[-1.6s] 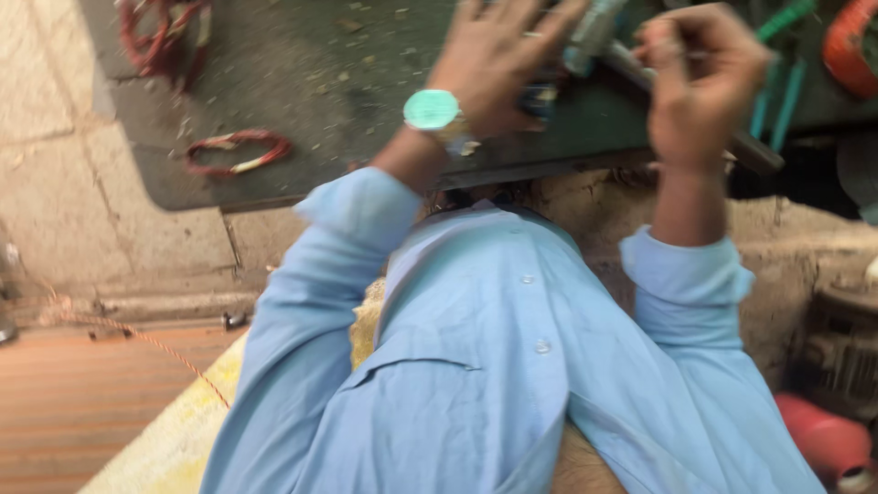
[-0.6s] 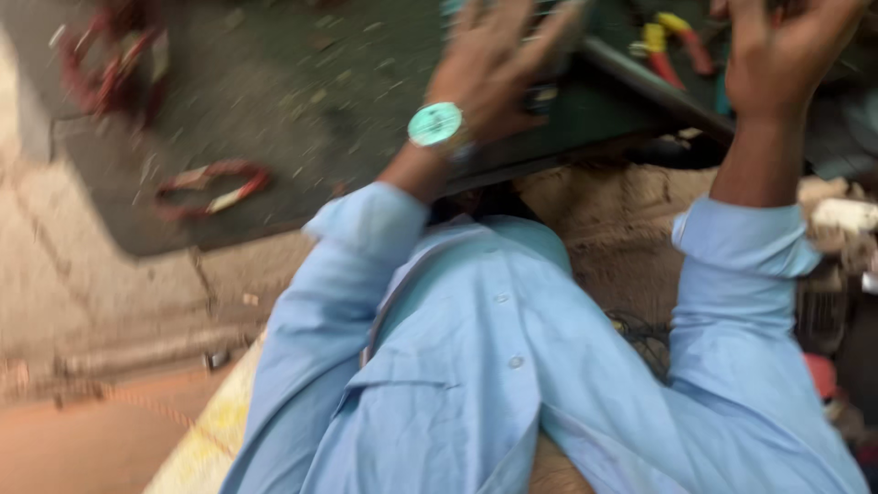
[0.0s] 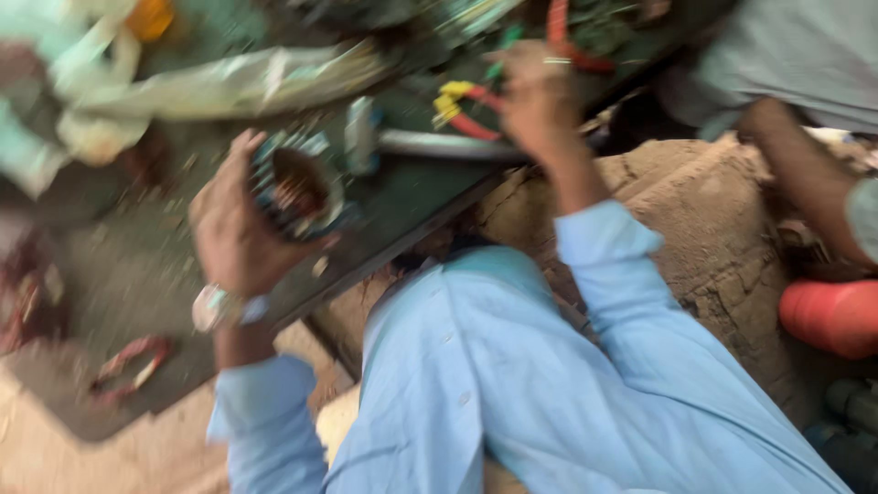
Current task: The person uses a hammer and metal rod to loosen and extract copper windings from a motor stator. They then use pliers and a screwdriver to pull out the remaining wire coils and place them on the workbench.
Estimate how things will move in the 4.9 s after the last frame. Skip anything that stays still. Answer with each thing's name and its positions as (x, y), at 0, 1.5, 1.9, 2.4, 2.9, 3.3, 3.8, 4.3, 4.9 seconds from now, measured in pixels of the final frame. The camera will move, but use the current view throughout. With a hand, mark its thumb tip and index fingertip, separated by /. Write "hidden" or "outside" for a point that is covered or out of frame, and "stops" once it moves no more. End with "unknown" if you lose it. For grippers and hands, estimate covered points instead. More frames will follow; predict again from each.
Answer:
blue finned motor stator: (298, 185) (283, 233) (275, 232) (258, 266) (270, 257) (269, 255) (268, 254) (272, 238) (238, 203)
ribbed metal rod: hidden (421, 72) (429, 186) (393, 226) (372, 263) (342, 279) (344, 273) (382, 240) (410, 140)
left hand: (331, 245)/(251, 145) (328, 276)/(253, 205) (316, 280)/(229, 212) (313, 295)/(212, 256) (322, 282)/(224, 253) (321, 280)/(222, 256) (323, 279)/(220, 257) (337, 257)/(248, 207) (360, 194)/(313, 141)
right hand: (505, 94)/(498, 62) (496, 154)/(489, 137) (490, 182)/(486, 167) (474, 221)/(454, 202) (456, 277)/(432, 256) (424, 300)/(385, 275) (419, 293)/(377, 269) (415, 244)/(388, 232) (398, 154)/(377, 149)

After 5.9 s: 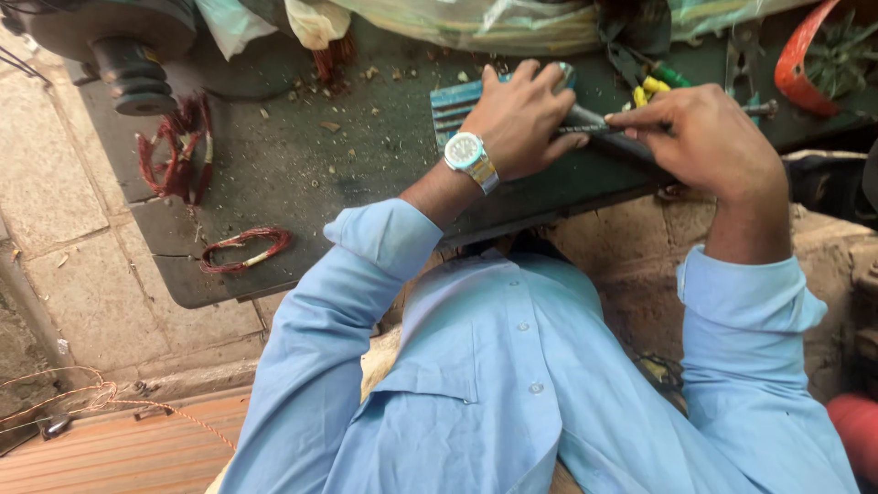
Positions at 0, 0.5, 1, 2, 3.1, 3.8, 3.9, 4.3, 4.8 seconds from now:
blue finned motor stator: (473, 121) (502, 139) (502, 139) (502, 139) (502, 139) (502, 139) (502, 139) (511, 145) (506, 148)
ribbed metal rod: (658, 119) (664, 134) (655, 144) (681, 116) (676, 135) (682, 140) (682, 141) (684, 134) (684, 132)
red and grey rag: hidden hidden hidden (537, 83) (515, 118) (535, 119) (529, 116) (509, 106) (507, 111)
left hand: (580, 142)/(561, 105) (510, 23)/(492, 26) unknown
right hand: (638, 135)/(613, 119) (644, 141)/(624, 125) (636, 153)/(618, 134) (645, 121)/(634, 112) (653, 140)/(628, 128) (651, 147)/(630, 133) (653, 147)/(631, 133) (652, 144)/(632, 128) (649, 140)/(625, 133)

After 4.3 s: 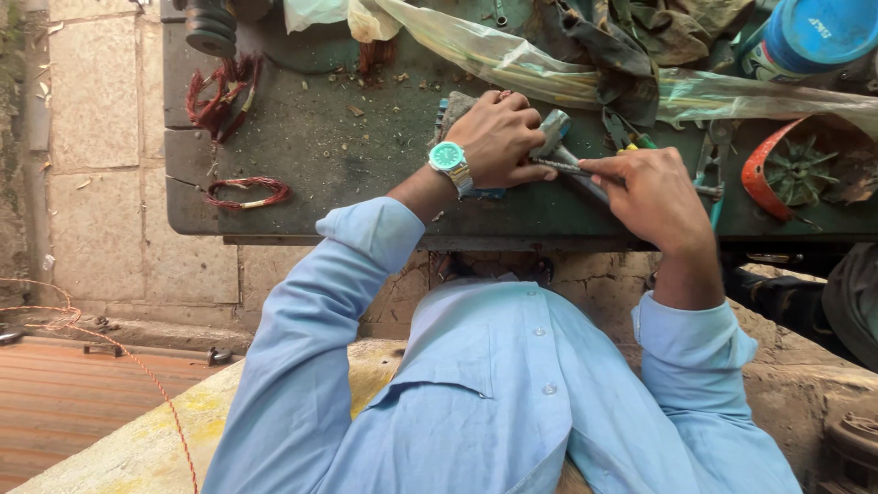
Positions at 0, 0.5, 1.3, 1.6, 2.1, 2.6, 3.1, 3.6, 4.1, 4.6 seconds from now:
blue finned motor stator: (476, 148) (472, 151) (451, 128) (451, 142) (419, 130) (414, 123) (415, 126) (413, 130) (406, 134) (404, 127)
ribbed metal rod: (624, 177) (625, 175) (607, 138) (614, 147) (579, 130) (560, 121) (565, 127) (561, 134) (551, 138) (543, 138)
metal-handled hammer: (590, 184) (590, 184) (583, 179) (630, 238) (764, 213) (680, 240) (699, 227) (818, 258) (791, 245) (663, 227)
red and grey rag: (480, 110) (479, 115) (456, 88) (452, 99) (416, 88) stops
left hand: (554, 177)/(522, 145) (543, 179)/(528, 164) (523, 146)/(507, 136) (525, 157)/(519, 136) (493, 144)/(477, 136) (480, 136)/(464, 129) (486, 140)/(472, 132) (487, 146)/(467, 136) (481, 147)/(460, 142) (475, 149)/(451, 141)
right hand: (596, 179)/(581, 159) (594, 175)/(575, 163) (550, 170)/(569, 158) (608, 219)/(607, 218) (755, 228)/(732, 233) (677, 234)/(659, 233) (719, 216)/(688, 217) (852, 228)/(788, 223) (825, 229)/(770, 224) (660, 221)/(633, 225)

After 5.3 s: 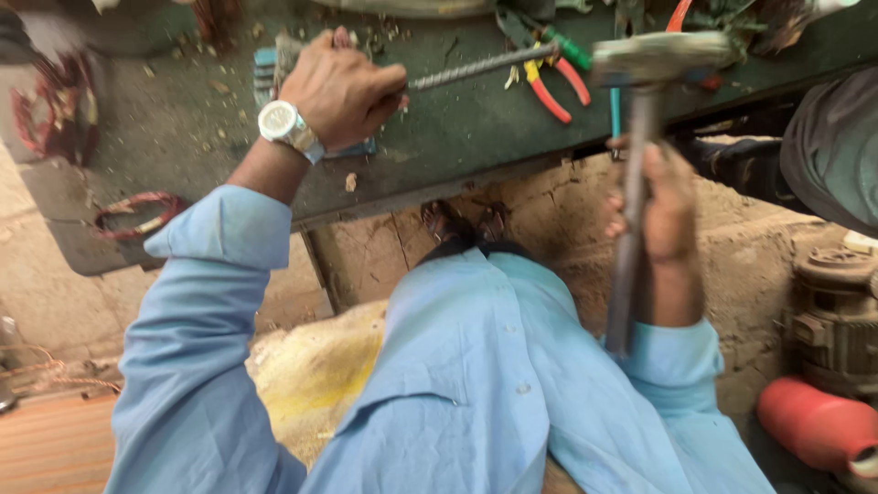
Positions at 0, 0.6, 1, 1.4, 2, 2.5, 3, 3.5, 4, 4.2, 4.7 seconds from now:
blue finned motor stator: (313, 103) (309, 89) (311, 87) (305, 95) (305, 102) (332, 93) (403, 67) (392, 71) (382, 66) (383, 70) (379, 59)
ribbed metal rod: (476, 69) (472, 78) (469, 68) (451, 82) (457, 98) (494, 84) (565, 31) (535, 36) (538, 36) (536, 40) (534, 31)
metal-handled hammer: (639, 165) (660, 173) (783, 198) (629, 124) (572, 70) (604, 53) (686, 5) (655, 20) (656, 12) (649, 28) (749, 102)
red and grey rag: (310, 47) (313, 40) (314, 35) (306, 45) (315, 53) (325, 40) (398, 9) (378, 32) (379, 14) (376, 20) (374, 7)
left hand: (401, 99)/(377, 93) (398, 97)/(371, 92) (395, 92)/(365, 91) (386, 105)/(357, 104) (372, 172)/(377, 102) (366, 147)/(410, 80) (446, 117)/(495, 33) (430, 52)/outside (473, 73)/(454, 61) (466, 73)/(442, 66) (460, 66)/(437, 60)
right hand: (665, 150)/(624, 151) (673, 161)/(644, 169) (745, 138)/(706, 140) (598, 121)/(606, 113) (540, 78)/(557, 53) (571, 61)/(591, 35) (655, 2)/outside outside (627, 6)/outside (630, 21)/outside (810, 59)/(743, 68)

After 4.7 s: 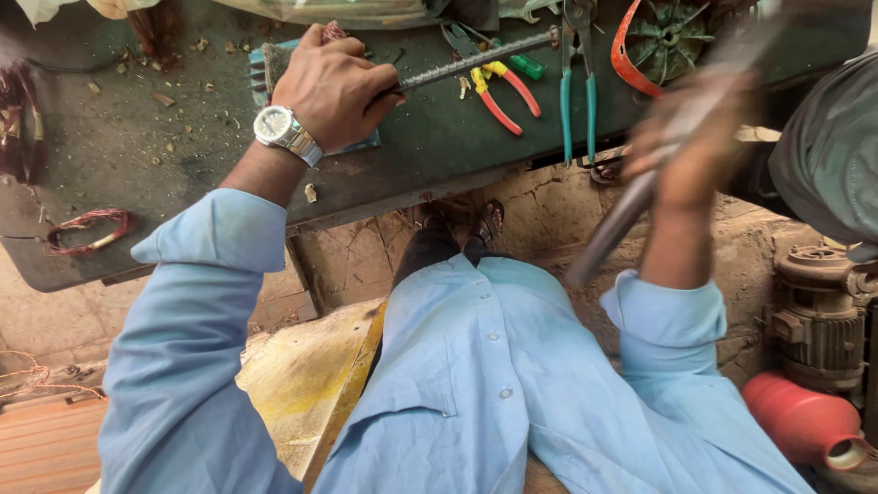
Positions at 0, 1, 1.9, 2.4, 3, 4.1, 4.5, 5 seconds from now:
blue finned motor stator: (313, 99) (295, 87) (291, 109) (290, 109) (287, 112) (367, 80) (364, 81) (362, 93)
ribbed metal rod: (469, 63) (449, 62) (447, 81) (434, 74) (443, 87) (521, 33) (520, 44) (517, 50)
metal-handled hammer: (679, 130) (653, 148) (790, 178) (585, 179) (556, 162) (747, 137) (739, 110) (765, 128)
red and grey rag: (302, 48) (290, 36) (294, 57) (290, 54) (288, 56) (373, 17) (371, 23) (371, 31)
left hand: (397, 100)/(374, 96) (383, 90)/(351, 92) (385, 111)/(357, 112) (373, 107)/(350, 99) (343, 166)/(344, 100) (430, 123)/(432, 64) (426, 127)/(427, 69) (428, 132)/(429, 75)
right hand: (731, 91)/(673, 96) (683, 135)/(644, 134) outside/(808, 140) (575, 161)/(565, 158) (554, 145)/(537, 145) (770, 113)/(740, 117) (770, 69)/(741, 70) (787, 94)/(762, 96)

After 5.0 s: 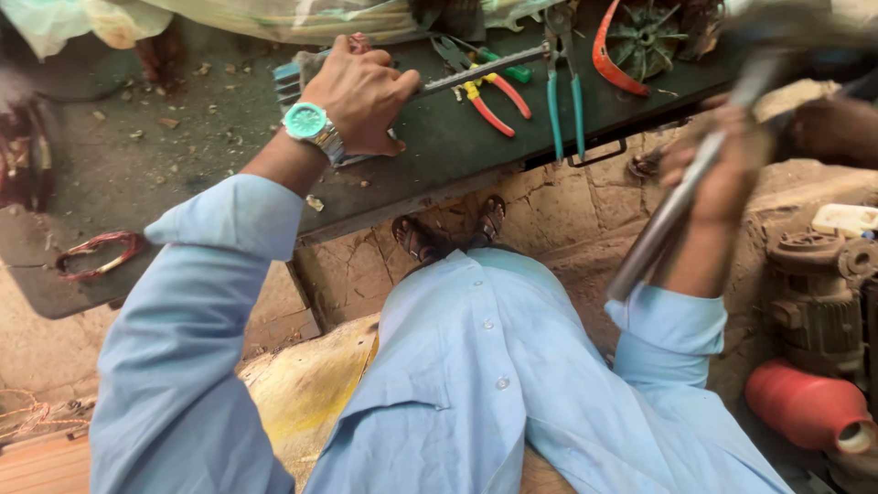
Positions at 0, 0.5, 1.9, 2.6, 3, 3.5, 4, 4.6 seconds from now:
blue finned motor stator: (327, 114) (318, 100) (302, 108) (294, 109) (295, 103) (305, 120) (307, 115) (352, 108)
ribbed metal rod: (477, 71) (453, 71) (427, 74) (428, 79) (423, 81) (423, 72) (418, 80) (453, 95)
metal-handled hammer: (713, 144) (611, 152) (668, 135) (663, 128) (552, 161) (667, 131) (544, 139) (544, 154)
red and grey rag: (333, 55) (315, 46) (295, 51) (295, 53) (294, 47) (298, 64) (295, 61) (352, 66)
left hand: (395, 151)/(392, 95) (384, 143)/(375, 89) (384, 102)/(354, 97) (375, 108)/(350, 99) (371, 104)/(346, 95) (377, 103)/(354, 96) (373, 102)/(359, 107) (401, 114)/(401, 111)
right hand: (730, 112)/(709, 113) (596, 139)/(586, 135) (641, 128)/(651, 111) (638, 116)/(648, 102) (530, 163)/(534, 137) (648, 127)/(669, 76) (543, 132)/(542, 105) (536, 145)/(527, 114)

